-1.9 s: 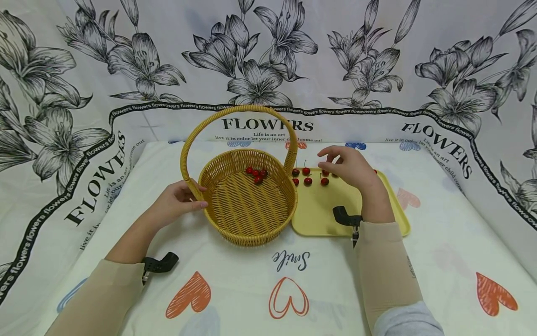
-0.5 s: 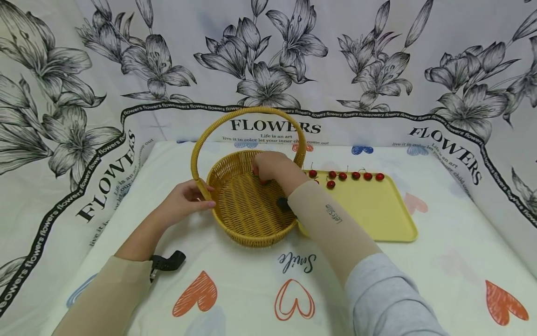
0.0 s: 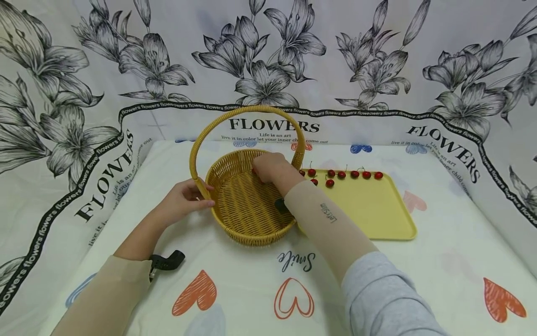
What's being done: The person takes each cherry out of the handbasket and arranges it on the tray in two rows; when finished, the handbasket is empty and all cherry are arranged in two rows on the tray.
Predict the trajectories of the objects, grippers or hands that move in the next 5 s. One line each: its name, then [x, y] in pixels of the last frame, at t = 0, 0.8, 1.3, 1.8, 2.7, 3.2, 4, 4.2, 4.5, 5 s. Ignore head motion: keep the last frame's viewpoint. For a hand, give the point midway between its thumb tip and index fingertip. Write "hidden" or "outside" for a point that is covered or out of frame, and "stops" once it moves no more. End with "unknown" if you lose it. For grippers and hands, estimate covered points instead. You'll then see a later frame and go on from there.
red cherry: hidden hidden [253, 175] [312, 174] [348, 178] [351, 171] [346, 179] stops
right hand: [256, 175] [256, 180] [247, 181] [306, 179] [341, 182] [344, 174] [340, 182] stops

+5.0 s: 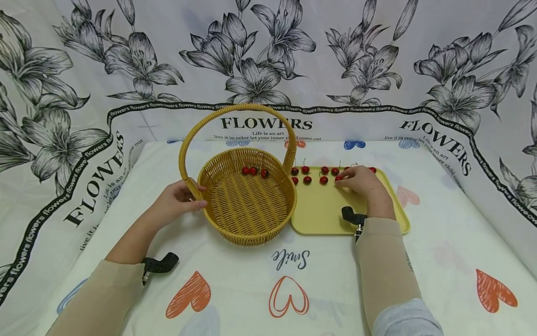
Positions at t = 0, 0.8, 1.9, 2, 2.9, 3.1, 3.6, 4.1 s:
red cherry: [245, 171] [245, 171] hidden hidden [240, 171] [259, 176] [324, 163] [350, 173]
right hand: [332, 181] [319, 156] [239, 173] [239, 172] [236, 177] [256, 181] [319, 167] [346, 176]

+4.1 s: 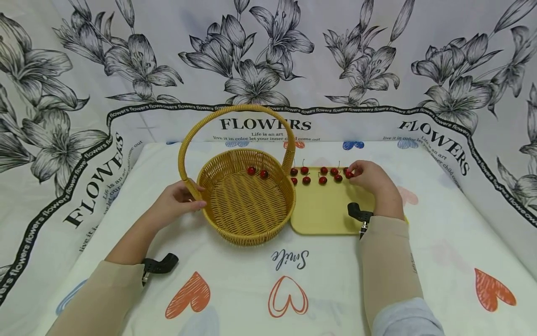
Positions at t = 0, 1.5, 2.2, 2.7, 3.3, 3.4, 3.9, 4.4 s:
red cherry: [251, 171] [251, 171] [251, 171] [250, 169] [248, 166] [255, 170] [308, 166] [356, 156]
right hand: [345, 177] [292, 163] [245, 171] [242, 172] [239, 171] [248, 174] [300, 169] [348, 156]

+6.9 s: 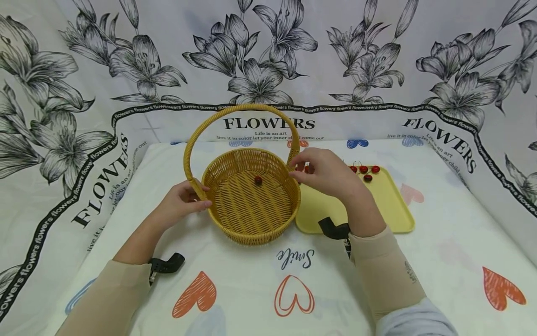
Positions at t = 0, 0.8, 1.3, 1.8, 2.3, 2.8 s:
red cherry: [258, 180] hidden hidden [265, 184] [297, 177] [362, 160]
right hand: [284, 172] [249, 177] [246, 183] [256, 189] [292, 178] [356, 160]

